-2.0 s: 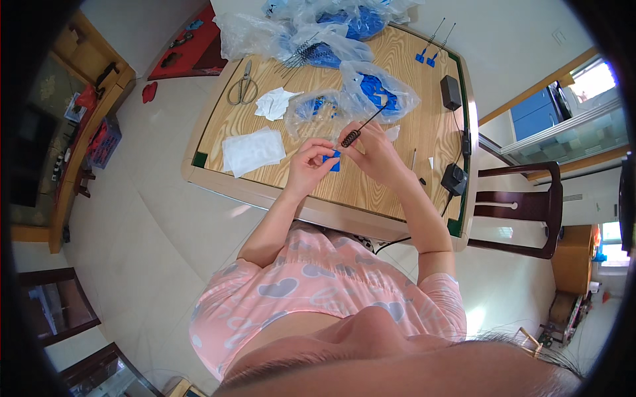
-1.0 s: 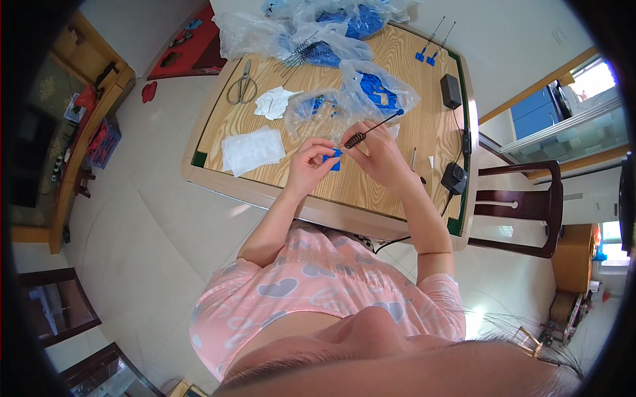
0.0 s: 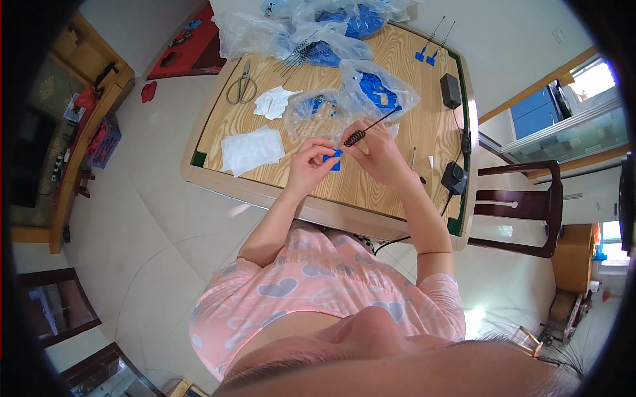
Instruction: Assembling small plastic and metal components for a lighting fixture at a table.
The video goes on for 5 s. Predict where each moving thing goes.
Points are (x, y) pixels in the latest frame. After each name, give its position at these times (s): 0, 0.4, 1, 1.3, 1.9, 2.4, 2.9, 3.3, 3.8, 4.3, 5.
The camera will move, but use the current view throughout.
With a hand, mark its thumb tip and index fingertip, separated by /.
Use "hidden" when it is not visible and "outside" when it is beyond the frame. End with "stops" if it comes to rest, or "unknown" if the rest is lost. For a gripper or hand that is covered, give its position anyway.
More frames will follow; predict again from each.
black coiled wire rod with blue tip: (363, 132) (360, 132) (362, 131) (361, 126) (373, 93) (373, 76) stops
blue plastic square base: (333, 161) (333, 161) (334, 159) (334, 159) (339, 147) (340, 138) stops
left hand: (336, 161)/(334, 156) (336, 161)/(334, 155) (336, 161)/(335, 154) (337, 159)/(334, 154) (342, 143)/(341, 138) (344, 133)/(343, 128) stops
right hand: (348, 148)/(348, 139) (346, 149)/(345, 139) (346, 147)/(345, 139) (344, 145)/(346, 138) (348, 125)/(356, 114) (351, 112)/(355, 97) stops

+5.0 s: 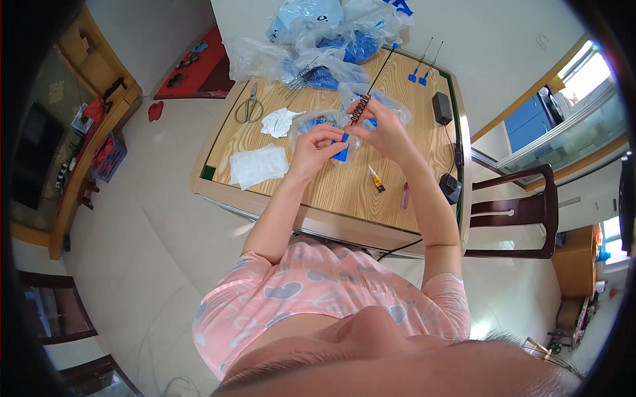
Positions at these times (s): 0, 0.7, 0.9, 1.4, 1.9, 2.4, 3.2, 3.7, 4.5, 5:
black coiled wire rod with blue tip: (367, 96) (363, 96) (356, 102) (349, 147) (348, 162) stops
blue plastic square base: (341, 152) (341, 152) (341, 154) (339, 177) (340, 184) stops
left hand: (344, 147)/(343, 141) (345, 147)/(344, 141) (343, 150)/(343, 145) (341, 177)/(338, 171) (340, 185)/(337, 181) (339, 184)/(336, 174) stops
right hand: (347, 131)/(352, 111) (347, 132)/(352, 111) (354, 132)/(356, 110) (349, 152)/(350, 145) (348, 168)/(350, 162) stops

